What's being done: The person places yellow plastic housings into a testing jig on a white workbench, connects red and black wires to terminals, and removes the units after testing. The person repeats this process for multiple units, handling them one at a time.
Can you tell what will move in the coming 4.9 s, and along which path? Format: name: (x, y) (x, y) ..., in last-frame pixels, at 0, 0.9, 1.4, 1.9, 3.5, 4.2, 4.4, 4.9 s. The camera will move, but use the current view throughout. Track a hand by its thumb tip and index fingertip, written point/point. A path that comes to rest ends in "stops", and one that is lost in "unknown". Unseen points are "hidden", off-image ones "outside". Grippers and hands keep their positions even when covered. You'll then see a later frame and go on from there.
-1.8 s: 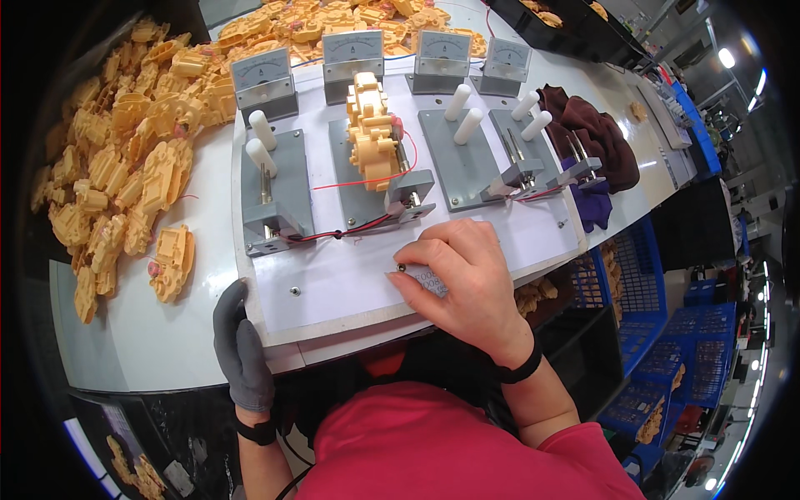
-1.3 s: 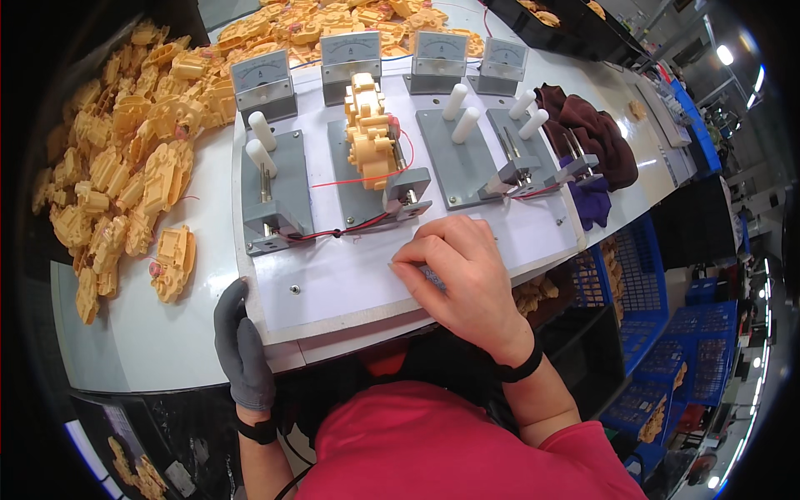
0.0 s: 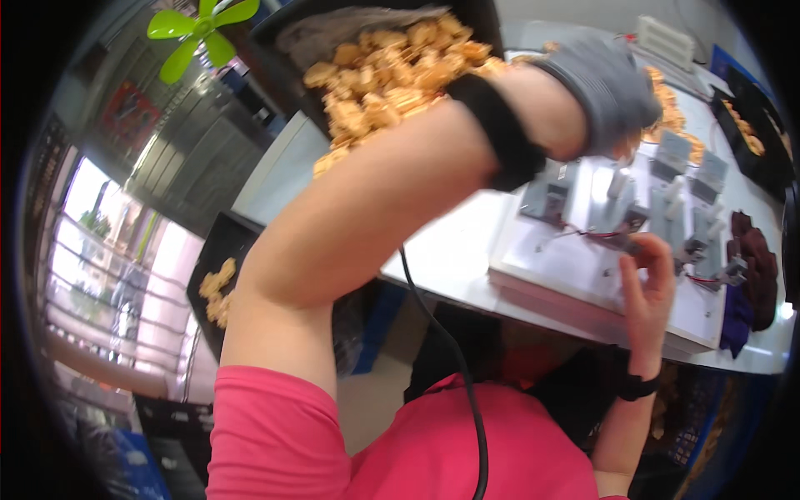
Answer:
yellow plastic housing: hidden (447, 189) (416, 204) (459, 185) (552, 154) stops
yellow plastic housing: (460, 134) (460, 134) (460, 134) (460, 134) (460, 134) (462, 134) (472, 136) (484, 183)
left hand: (592, 129)/(610, 115) (442, 219)/(440, 181) (403, 213)/(424, 207) (416, 174)/(467, 176) (530, 186)/(575, 134) (454, 158)/(447, 116) (476, 163)/(468, 120) (464, 218)/(480, 175)
right hand: (621, 260)/(633, 238) (641, 271)/(655, 243) (621, 275)/(641, 245) (555, 232)/(571, 197) (531, 242)/(544, 216) (532, 243)/(532, 235) (532, 245)/(534, 238) (528, 244)/(532, 242)

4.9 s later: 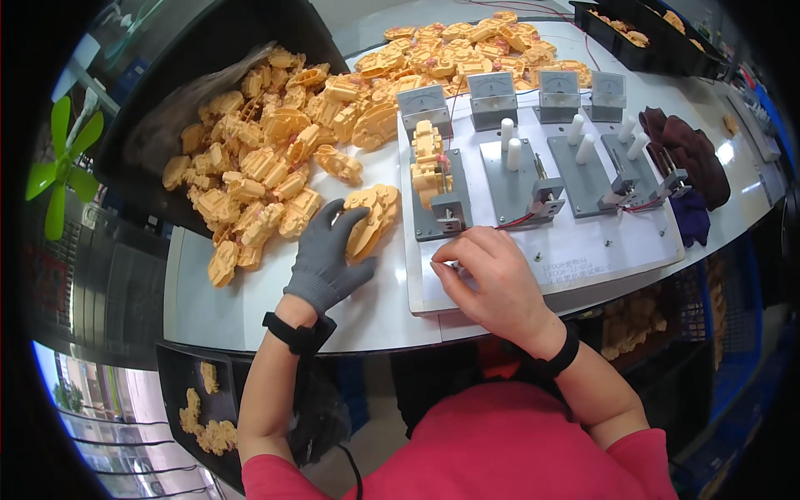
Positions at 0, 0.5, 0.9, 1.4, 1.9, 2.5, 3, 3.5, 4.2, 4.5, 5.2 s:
yellow plastic housing: hidden (317, 208) (286, 302) (265, 293) (315, 133) (444, 122) (436, 114) (464, 91) (515, 140) (514, 150) (514, 150)
left hand: (369, 259)/(364, 209) (343, 224)/(304, 173) (251, 293)/(271, 272) (217, 315)/(249, 260) (236, 133)/(309, 106) (414, 108)/(413, 87) (398, 85)/(429, 100) (490, 106)/(453, 73) (509, 179)/(532, 138) (509, 196)/(528, 148) (397, 239)/(383, 196)
right hand: (442, 267)/(445, 264) (440, 269)/(443, 261) (476, 241)/(481, 222) (549, 205)/(563, 177) (539, 220)/(544, 194) (541, 221)/(543, 197) (540, 220)/(542, 196) (536, 224)/(538, 206) (533, 226)/(539, 211) (534, 228)/(542, 207) (531, 237)/(542, 235)

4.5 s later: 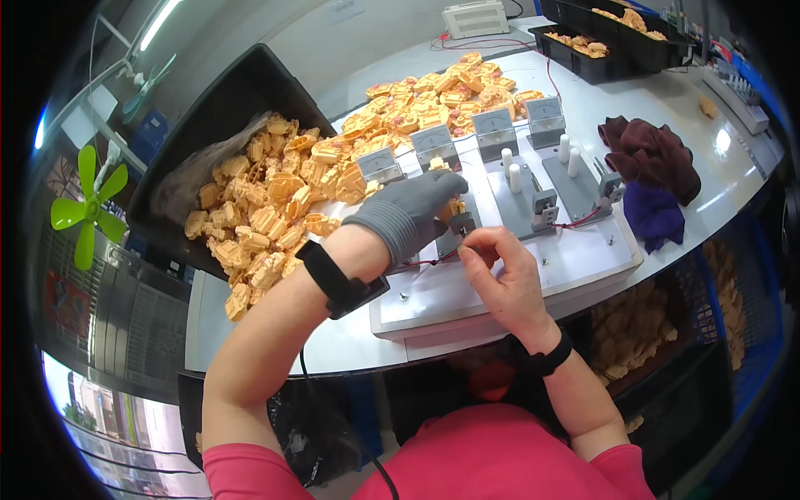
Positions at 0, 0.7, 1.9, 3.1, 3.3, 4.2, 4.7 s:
yellow plastic housing: hidden (364, 261) (287, 265) (410, 159) (459, 128) (516, 175) (516, 175)
left hand: (446, 233)/(460, 190) (377, 279)/(363, 243) (276, 301)/(291, 279) (396, 188)/(397, 146) (458, 118)/(448, 106) (493, 191)/(491, 136) (348, 328)/(343, 310)
right hand: (463, 257)/(468, 238) (463, 265)/(472, 262) (499, 255)/(505, 246) (542, 224)/(545, 209) (548, 225)/(550, 222) (547, 221)/(555, 210) (546, 234)/(553, 234)

